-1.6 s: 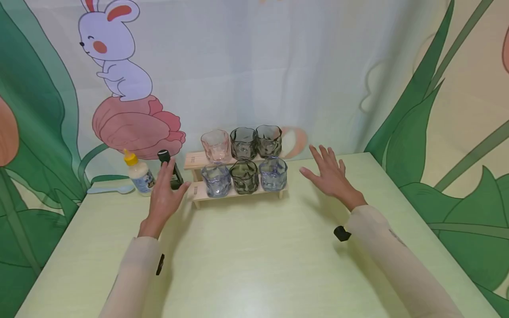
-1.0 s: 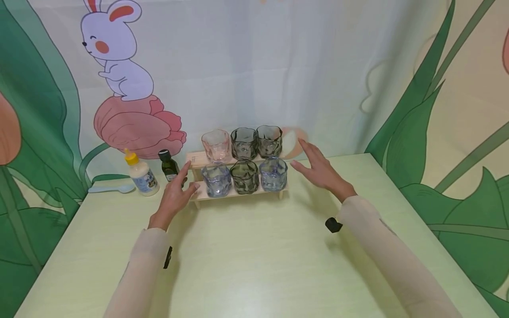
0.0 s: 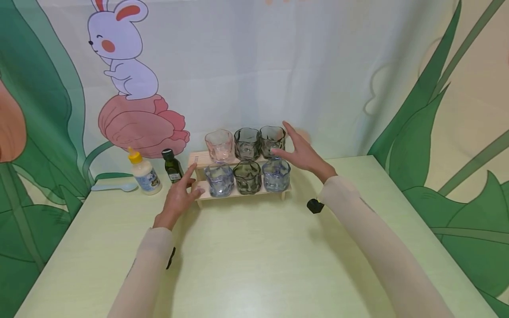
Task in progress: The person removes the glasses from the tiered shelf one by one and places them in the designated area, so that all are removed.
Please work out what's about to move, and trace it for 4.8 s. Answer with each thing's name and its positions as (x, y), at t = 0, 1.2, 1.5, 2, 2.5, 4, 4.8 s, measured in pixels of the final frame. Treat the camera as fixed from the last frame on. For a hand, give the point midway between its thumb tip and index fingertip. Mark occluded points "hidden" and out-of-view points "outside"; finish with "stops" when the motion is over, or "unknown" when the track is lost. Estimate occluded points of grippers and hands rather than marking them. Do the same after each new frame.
smoky gray glass: (272, 141) (271, 141) (271, 141) (273, 141) (275, 142) (311, 153) (314, 185)
right hand: (276, 137) (266, 140) (266, 140) (267, 140) (269, 139) (305, 148) (307, 179)

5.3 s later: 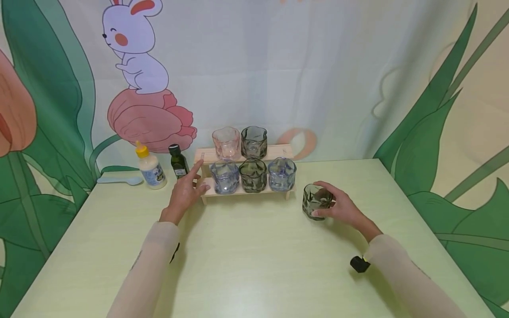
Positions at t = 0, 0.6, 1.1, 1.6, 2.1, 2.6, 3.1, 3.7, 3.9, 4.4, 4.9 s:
right hand: (308, 194) (308, 198) (308, 196) (308, 186) (293, 154) (267, 139) (254, 136) (248, 137) (248, 138) stops

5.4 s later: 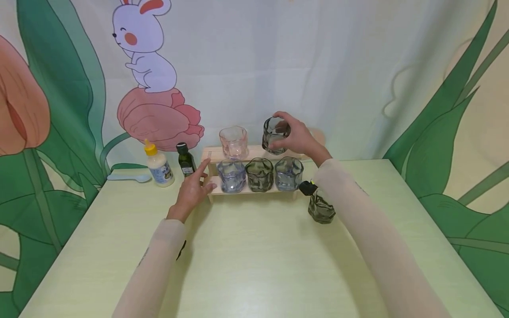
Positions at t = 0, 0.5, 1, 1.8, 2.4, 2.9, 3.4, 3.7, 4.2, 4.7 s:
smoky gray glass: (276, 135) (298, 139) (322, 153) (353, 175) (359, 191) (354, 200) (352, 204) stops
right hand: (270, 133) (288, 137) (311, 150) (340, 167) (346, 182) (342, 191) (340, 195) (340, 196) (341, 195) (341, 180)

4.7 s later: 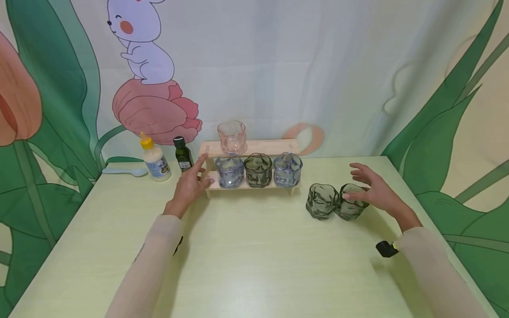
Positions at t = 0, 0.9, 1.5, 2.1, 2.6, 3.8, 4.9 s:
pink glass: (232, 137) (232, 137) (232, 137) (231, 136) (231, 137) (243, 132) (295, 133)
right hand: (340, 177) (288, 139) (248, 132) (229, 133) (227, 135) (238, 131) (286, 131)

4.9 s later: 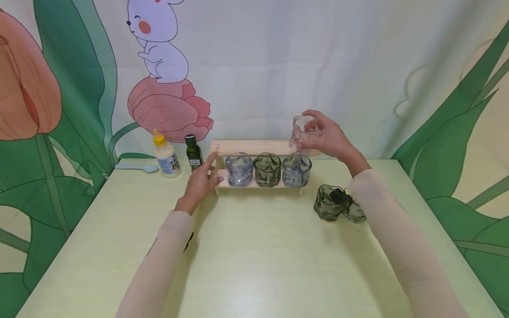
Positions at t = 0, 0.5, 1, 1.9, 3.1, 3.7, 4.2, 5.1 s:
pink glass: (305, 133) (339, 144) (363, 160) (392, 179) (389, 204) stops
right hand: (296, 131) (327, 140) (352, 153) (378, 172) (373, 196) (372, 194) (382, 181) (329, 160)

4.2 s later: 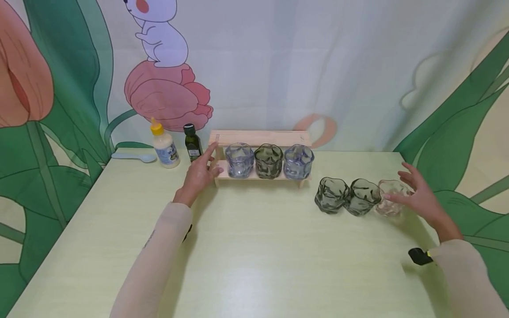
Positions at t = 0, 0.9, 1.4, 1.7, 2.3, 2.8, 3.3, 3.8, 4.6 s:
blue glass: (298, 162) (298, 162) (298, 162) (298, 162) (297, 163) (297, 163) (297, 163) (298, 163) (312, 161)
right hand: (385, 175) (331, 153) (304, 156) (295, 157) (289, 157) (290, 158) (290, 159) (290, 159) (304, 155)

